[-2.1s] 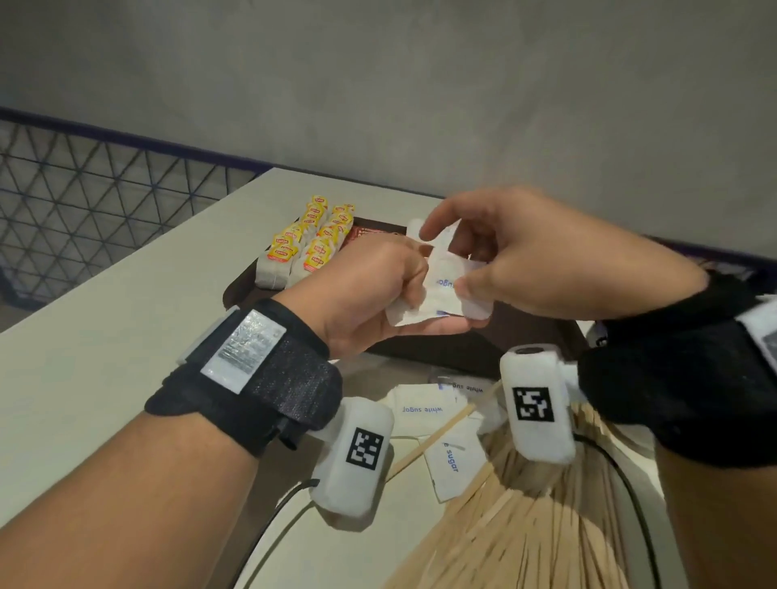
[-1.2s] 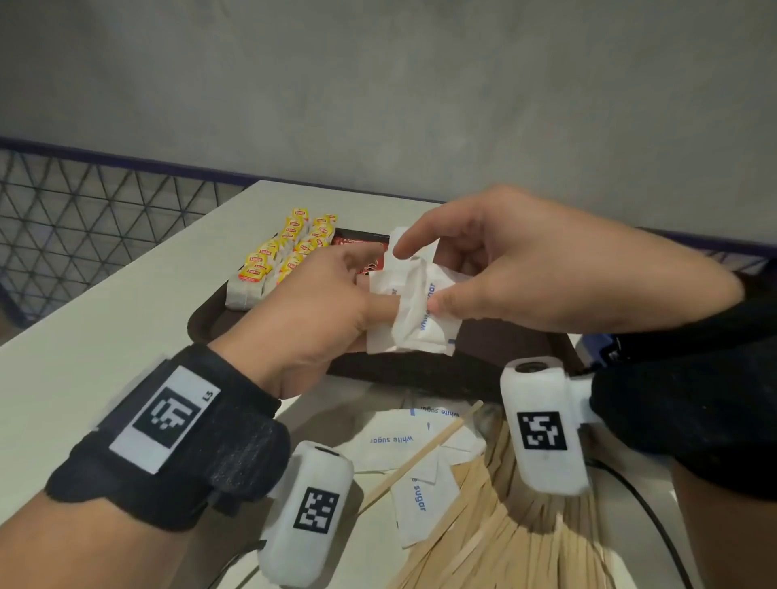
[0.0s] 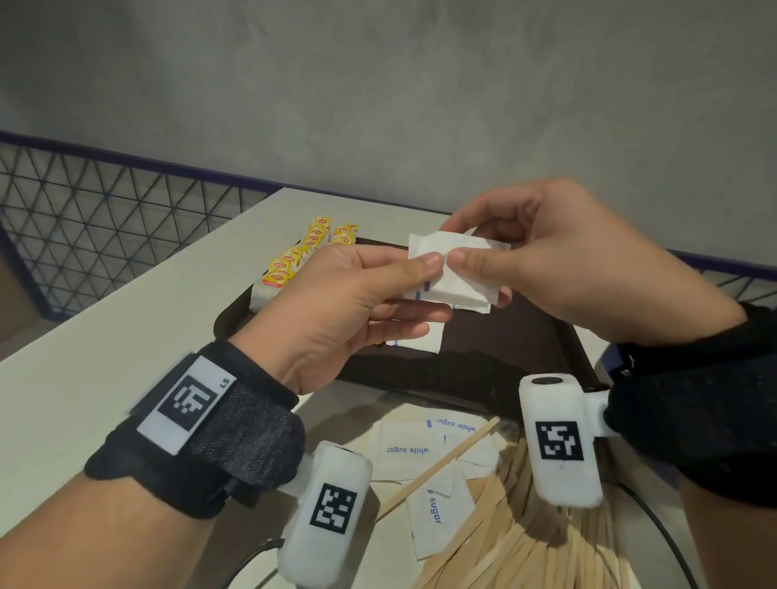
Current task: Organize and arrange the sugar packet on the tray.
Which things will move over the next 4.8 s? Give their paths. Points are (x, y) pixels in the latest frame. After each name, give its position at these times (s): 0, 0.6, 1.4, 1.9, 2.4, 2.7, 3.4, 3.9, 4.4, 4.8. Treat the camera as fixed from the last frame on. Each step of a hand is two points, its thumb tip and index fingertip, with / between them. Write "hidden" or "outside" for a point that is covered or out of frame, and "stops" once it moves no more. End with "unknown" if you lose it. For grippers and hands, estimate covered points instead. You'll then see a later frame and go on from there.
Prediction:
white sugar packets, small stack: (456, 271) (477, 283) (473, 299) (467, 308) stops
white sugar packets, loose bunch: (432, 461) (432, 461) (432, 461) (432, 461) (432, 461) (432, 461) (432, 461) (417, 463) (408, 468) (378, 465)
bundle of wooden stirring sticks: (528, 528) (528, 528) (528, 528) (528, 528) (528, 528) (528, 528) (528, 528) (528, 528) (481, 572) (443, 554)
single wooden stirring stick: (436, 469) (436, 469) (436, 469) (436, 469) (436, 469) (436, 469) (440, 482) (444, 495) hidden hidden
left hand: (439, 263)/(447, 274) (433, 266)/(441, 275) (402, 255)/(406, 261) (404, 259)/(408, 264) (407, 260)/(410, 264) (432, 338)/(432, 335) (417, 544)/(461, 465) (388, 523)/(404, 462) (356, 509)/(439, 440) (339, 533)/(409, 447)
right hand: (450, 253)/(444, 246) (474, 271)/(475, 267) (474, 292)/(475, 278) (454, 317)/(479, 312) (435, 307)/(447, 301) (442, 426)/(444, 434) (459, 553)/(435, 530) outside/(447, 564) outside outside

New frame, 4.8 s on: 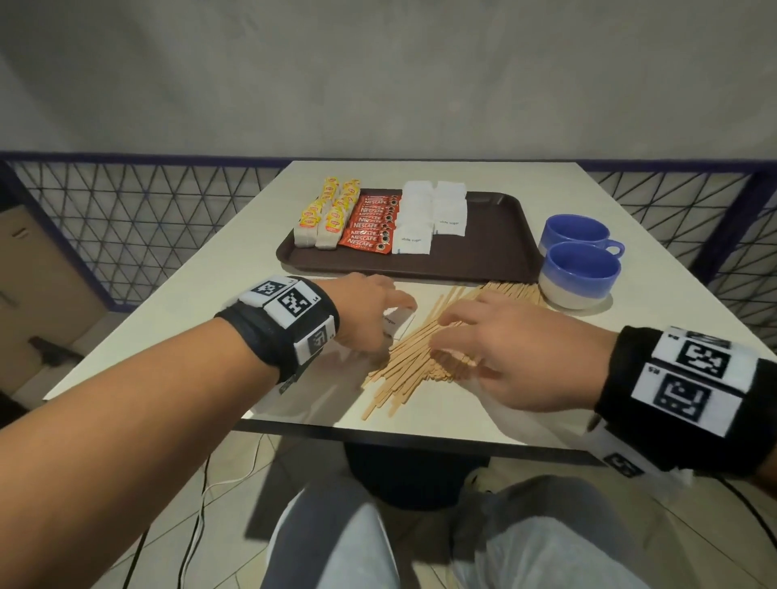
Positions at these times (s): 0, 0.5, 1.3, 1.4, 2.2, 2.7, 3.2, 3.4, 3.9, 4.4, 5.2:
white sugar packets, loose bunch: (396, 318) (360, 322) (398, 176) (403, 184) (412, 233) (425, 195) (420, 232) (422, 226) (406, 216) (410, 214) (381, 196)
white sugar packet: hidden hidden hidden hidden hidden hidden hidden hidden (440, 210) (438, 218) (437, 187)
white sugar packet: hidden hidden hidden (315, 360) (316, 354) (384, 181) (396, 223) hidden hidden hidden hidden
bundle of wooden stirring sticks: (435, 340) (455, 318) (444, 330) stops
left hand: (377, 344)/(413, 303) (355, 333)/(363, 305) (410, 188)/(400, 188) (415, 188)/(405, 191) (328, 379)/(297, 351) (393, 181)/(403, 184) (414, 189)/(436, 214) (410, 209)/(424, 214) (418, 220)/(423, 202) (424, 220)/(428, 203) (373, 194)/(375, 173)
right hand: (452, 370)/(420, 349) (407, 378)/(390, 363) (383, 221)/(370, 207) (389, 213)/(379, 212) (403, 240)/(393, 239) (426, 203)/(418, 196) (436, 232)/(427, 221) (438, 222)/(438, 206) (441, 213)/(437, 190) (432, 219)/(436, 213) (453, 188)/(448, 182)

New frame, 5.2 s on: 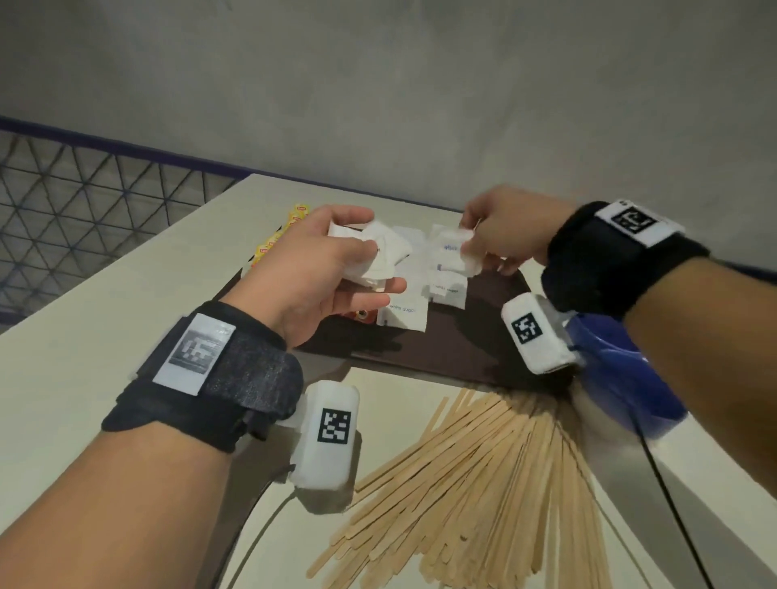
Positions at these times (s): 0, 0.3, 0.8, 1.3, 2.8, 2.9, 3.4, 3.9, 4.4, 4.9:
white sugar packets, loose bunch: (379, 251) (365, 249) (375, 254) (379, 255) (408, 255) (403, 260) (408, 254) (425, 243) (422, 263) (422, 254)
white sugar packet: (452, 250) (450, 297) (450, 297) (445, 294) (462, 298) stops
left hand: (373, 251)/(378, 221) (364, 247)/(369, 221) (374, 252)/(377, 225) (379, 254)/(381, 228) (402, 246)/(403, 231) (397, 247)/(400, 230) (412, 242)/(402, 225) (426, 240)/(423, 222) (414, 200)/(448, 249) (424, 246)/(423, 250)
right hand: (470, 254)/(463, 245) (468, 298)/(460, 294) (456, 316)/(464, 307) (450, 313)/(458, 309) (452, 254)/(443, 236) (442, 288)/(424, 249) (439, 258)/(429, 256) (455, 244)/(428, 195) (436, 240)/(437, 245) (441, 240)/(439, 253)

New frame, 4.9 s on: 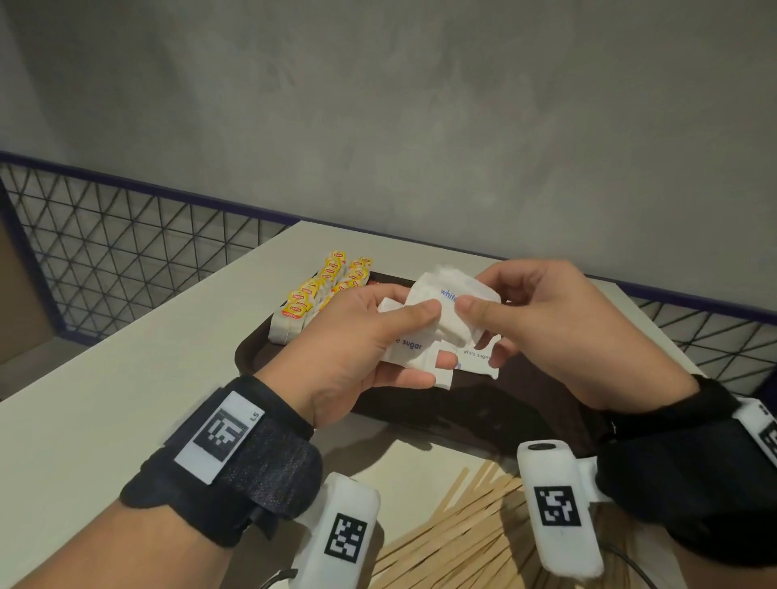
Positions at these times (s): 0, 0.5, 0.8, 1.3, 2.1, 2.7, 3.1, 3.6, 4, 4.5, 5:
white sugar packets, loose bunch: (439, 312) (447, 316) (442, 325) (444, 322) (447, 321) (449, 315) (456, 316) (474, 340) (491, 370) (485, 372) (474, 369)
left hand: (440, 305)/(442, 307) (399, 298)/(436, 295) (387, 340)/(413, 311) (440, 356)/(432, 307) (443, 323)/(460, 316) (428, 311)/(445, 313) (422, 303)/(431, 310) (432, 327)/(439, 324) (421, 300)/(426, 299) (422, 298)/(425, 301) (435, 338)/(441, 346)
right hand: (460, 298)/(458, 311) (467, 299)/(474, 311) (452, 318)/(461, 325) (450, 315)/(460, 319) (461, 318)/(455, 309) (466, 313)/(445, 291) (464, 323)/(457, 303) (481, 349)/(475, 341) (503, 378)/(496, 367) (470, 397)/(489, 373) (469, 388)/(494, 352)

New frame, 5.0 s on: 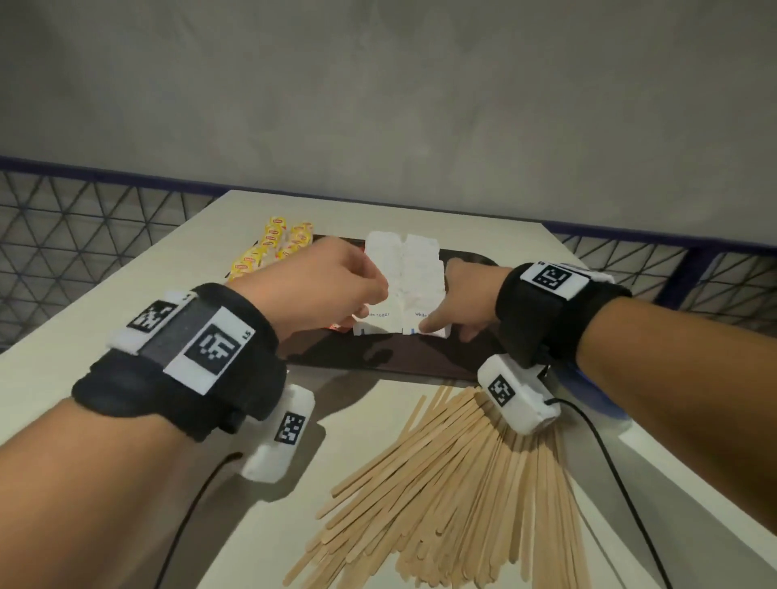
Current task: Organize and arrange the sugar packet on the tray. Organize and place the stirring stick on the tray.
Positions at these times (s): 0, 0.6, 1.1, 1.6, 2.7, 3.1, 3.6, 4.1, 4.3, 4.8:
bundle of wooden stirring sticks: (455, 492) (455, 492) (455, 492) (455, 492) (455, 492) (491, 501) (474, 436) (468, 450) (464, 445) (462, 449)
red Nescafe sachet: hidden (305, 312) (309, 322) (314, 331) (319, 329) stops
left hand: (383, 285)/(389, 292) (410, 358)/(376, 356) (346, 346)/(354, 346) (307, 340)/(310, 356) (351, 320)/(345, 334) (522, 480)/(388, 513) (458, 478)/(441, 452) (425, 495)/(420, 458) (432, 479)/(422, 443) (428, 477)/(419, 443)
right hand: (420, 329)/(439, 295) (419, 327)/(433, 312) (421, 329)/(435, 315) (423, 302)/(425, 296) (435, 324)/(440, 332) (599, 512)/(596, 542) (576, 569)/(524, 518) (596, 540)/(578, 514) (603, 531)/(592, 507) (605, 530)/(595, 505)

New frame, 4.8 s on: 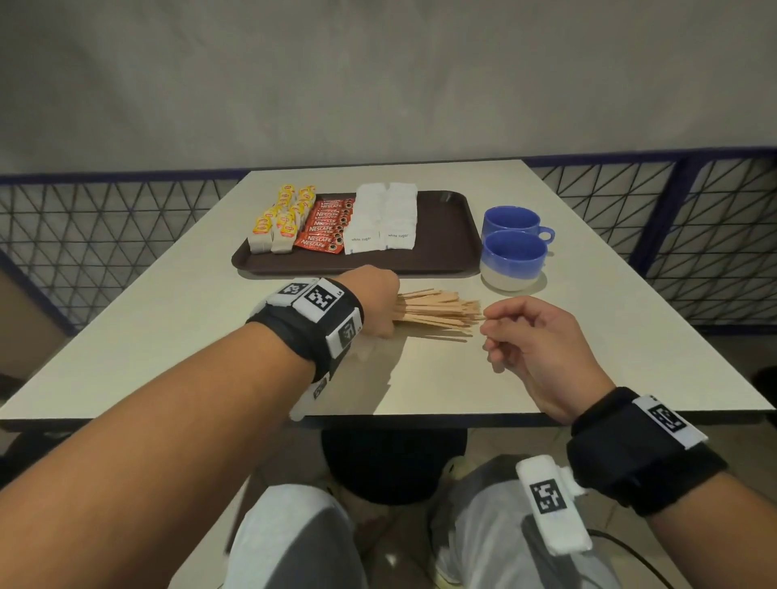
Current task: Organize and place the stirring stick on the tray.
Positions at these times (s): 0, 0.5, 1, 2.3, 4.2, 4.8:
bundle of wooden stirring sticks: (416, 311) (416, 317) (410, 309) (378, 229) (413, 286) (411, 305)
left hand: (390, 324)/(385, 307) (398, 329)/(390, 319) (413, 333)/(394, 314) outside/(263, 63) (460, 248)/(441, 249) (411, 276)/(419, 289)
right hand: (488, 329)/(484, 318) (420, 350)/(415, 300) (416, 324)/(421, 315) (362, 279)/(377, 281) (386, 354)/(372, 322) (334, 243)/(342, 247)

